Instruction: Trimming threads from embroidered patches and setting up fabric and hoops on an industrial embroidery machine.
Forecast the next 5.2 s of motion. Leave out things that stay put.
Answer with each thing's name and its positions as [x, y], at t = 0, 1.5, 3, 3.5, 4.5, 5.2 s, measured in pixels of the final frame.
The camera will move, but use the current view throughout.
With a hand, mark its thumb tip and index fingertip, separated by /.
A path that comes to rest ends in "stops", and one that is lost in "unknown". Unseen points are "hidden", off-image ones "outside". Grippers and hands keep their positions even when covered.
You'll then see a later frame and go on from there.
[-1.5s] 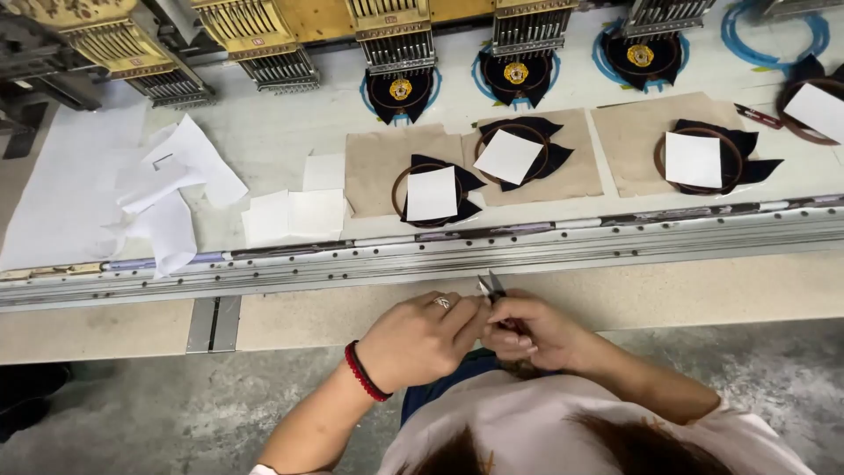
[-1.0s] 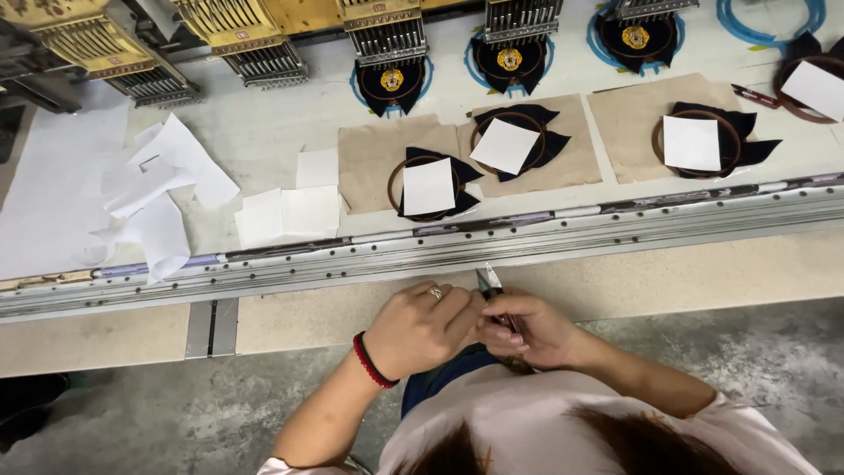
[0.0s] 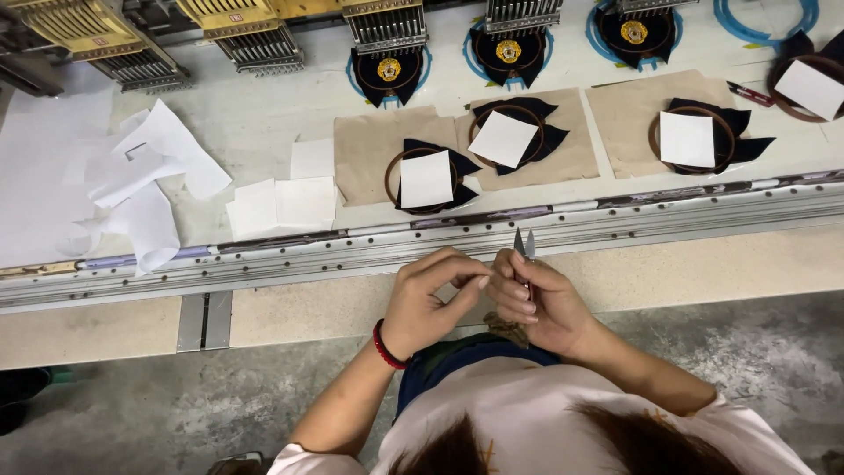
red thread snips: [525, 260] [572, 263] [632, 200] [628, 236] [573, 279] [554, 318]
olive-brown thread bundle: [506, 329] [538, 294] [609, 256] hidden hidden hidden
left hand: [483, 275]/[494, 274] [523, 267]/[530, 264] [579, 228]/[591, 216] [579, 253]/[579, 249] [528, 284]/[533, 271] [502, 299]/[512, 291]
right hand: [512, 252]/[510, 272] [530, 265]/[538, 271] [587, 222]/[602, 211] [574, 256]/[589, 250] [534, 280]/[538, 275] [516, 298]/[519, 292]

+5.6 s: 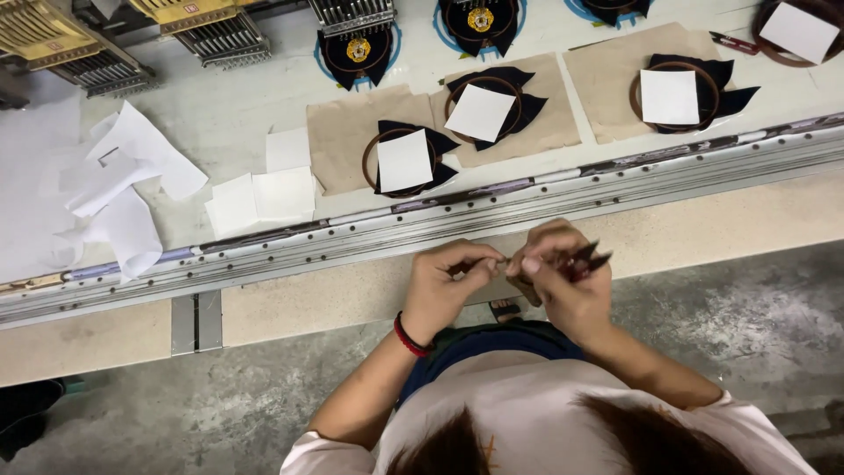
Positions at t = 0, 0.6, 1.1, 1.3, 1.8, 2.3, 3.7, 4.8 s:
red thread snips: [576, 264] [601, 219] [610, 215] [606, 219] [597, 249] [599, 258] [472, 259] [500, 229]
olive-brown thread bundle: [525, 289] [555, 272] [574, 274] [572, 275] [562, 290] [545, 299] [470, 300] [474, 280]
left hand: [494, 259]/[503, 254] [526, 243]/[537, 236] [549, 243]/[560, 232] [552, 246]/[564, 235] [532, 265]/[546, 257] [479, 252]/[490, 247] [441, 294]/[438, 303] [442, 274]/[442, 264]
right hand: [523, 256]/[526, 251] [560, 223]/[550, 211] [556, 245]/[570, 219] [555, 251]/[571, 228] [539, 266]/[559, 252] [540, 262]/[549, 260] [448, 290]/[470, 284] [467, 263]/[488, 248]

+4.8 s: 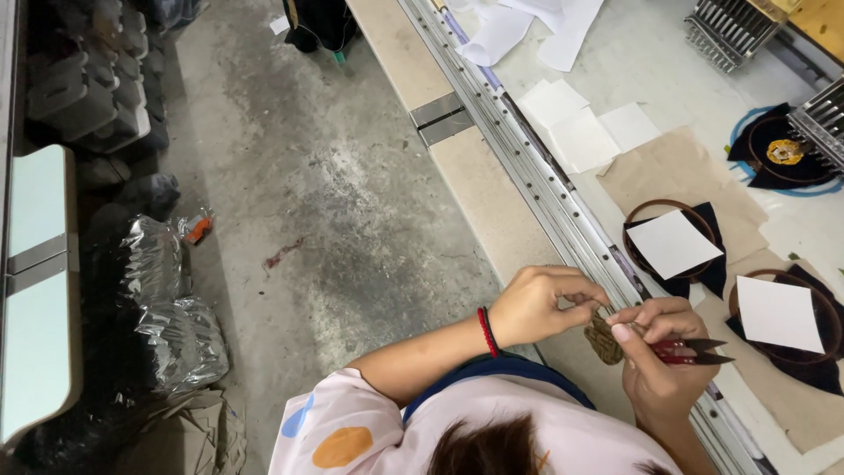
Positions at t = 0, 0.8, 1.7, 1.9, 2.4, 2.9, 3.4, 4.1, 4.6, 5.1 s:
red thread snips: [679, 352] [681, 347] [657, 351] [640, 350] [646, 357] [641, 383] [682, 370] [603, 356] stops
olive-brown thread bundle: [603, 339] [613, 342] [596, 352] [603, 352] [602, 338] [609, 312] [605, 366] [674, 322] [681, 332] [681, 333]
left hand: [594, 305]/[606, 302] [598, 313]/[614, 306] [590, 325]/[604, 318] [586, 327]/[578, 324] [600, 318]/[589, 318] [583, 312]/[595, 318] [569, 335]/[578, 335] [573, 326]/[578, 333] [585, 340]/[588, 343] [589, 342]/[592, 344]
right hand: [618, 327]/[649, 345] [621, 322]/[649, 337] [607, 328]/[615, 340] [604, 334]/[607, 346] [610, 324]/[622, 346] [606, 325]/[617, 371] [636, 338]/[656, 379] [588, 367]/[593, 316] [596, 352]/[604, 318] [594, 361]/[604, 321]

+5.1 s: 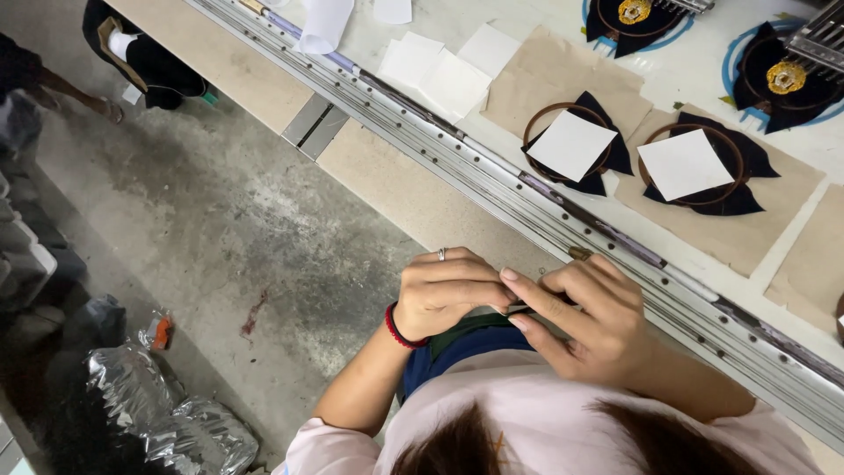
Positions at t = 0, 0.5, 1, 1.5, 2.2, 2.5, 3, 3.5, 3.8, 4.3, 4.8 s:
red thread snips: [524, 306] [523, 306] [528, 296] [527, 291] [512, 321] [510, 323] [509, 320] [519, 317] [554, 285] [545, 277] [568, 281]
left hand: [502, 303]/[509, 300] [498, 304]/[507, 304] [499, 297]/[510, 302] [494, 294]/[496, 296] [497, 321]/[502, 319] [500, 323]/[502, 318] [497, 310]/[500, 313] [487, 302]/[498, 307] [493, 276]/[502, 278] [506, 292]/[509, 275] [501, 266]/[503, 277]
right hand: [517, 316]/[508, 275] [516, 313]/[507, 275] [522, 301]/[513, 267] [522, 292]/[515, 262] [515, 319]/[513, 314] [511, 320]/[509, 314] [510, 319]/[513, 315] [517, 313]/[520, 307] [523, 291]/[527, 280] [522, 277]/[526, 271] [518, 282]/[527, 258]

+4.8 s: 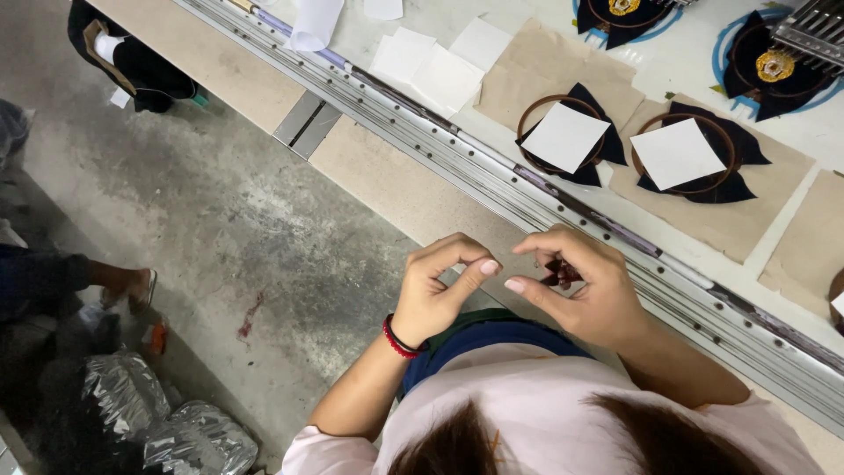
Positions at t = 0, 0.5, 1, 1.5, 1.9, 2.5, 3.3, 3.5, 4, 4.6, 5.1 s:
red thread snips: [561, 272] [563, 262] [548, 261] [548, 272] [537, 283] [546, 269] [542, 267] [542, 269] [543, 286] [569, 323] outside
left hand: [494, 259]/[496, 270] [507, 268]/[509, 281] [492, 256]/[493, 254] [503, 259]/[502, 257] [506, 268]/[505, 266] [496, 256]/[496, 260] [496, 261]/[490, 244] [498, 264]/[492, 249] [521, 263]/[520, 255] [535, 274]/[555, 241] [641, 448]/[660, 428]
right hand: [511, 275]/[519, 250] [522, 262]/[516, 239] [523, 265]/[511, 240] [509, 268]/[501, 256] [518, 263]/[494, 254] [515, 266]/[503, 258] [510, 268]/[498, 253] [510, 269]/[497, 257] [530, 257]/[518, 256] [555, 296]/[544, 293] [648, 468]/[657, 458]

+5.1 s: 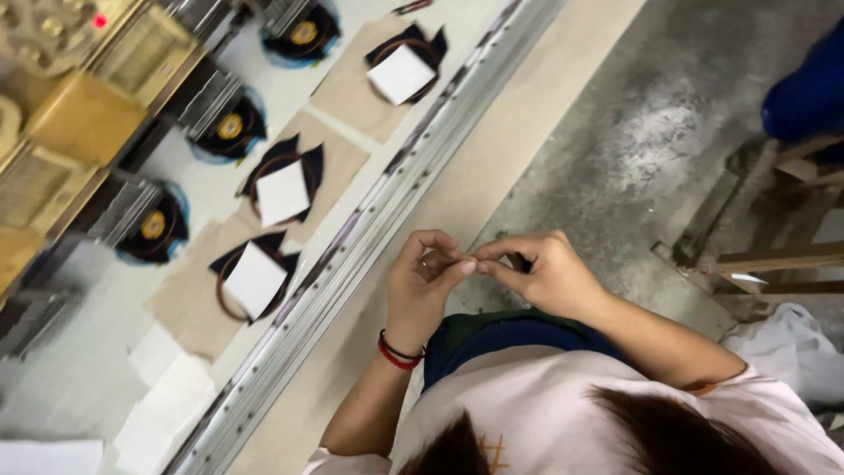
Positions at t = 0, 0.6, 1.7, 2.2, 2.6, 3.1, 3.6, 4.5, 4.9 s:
red thread snips: [520, 263] [712, 152] outside outside outside outside outside outside outside
left hand: [473, 264]/[456, 248] [676, 133]/[687, 118] outside outside outside outside outside outside outside
right hand: [484, 262]/[475, 256] [700, 126]/[702, 139] outside outside outside outside outside outside outside

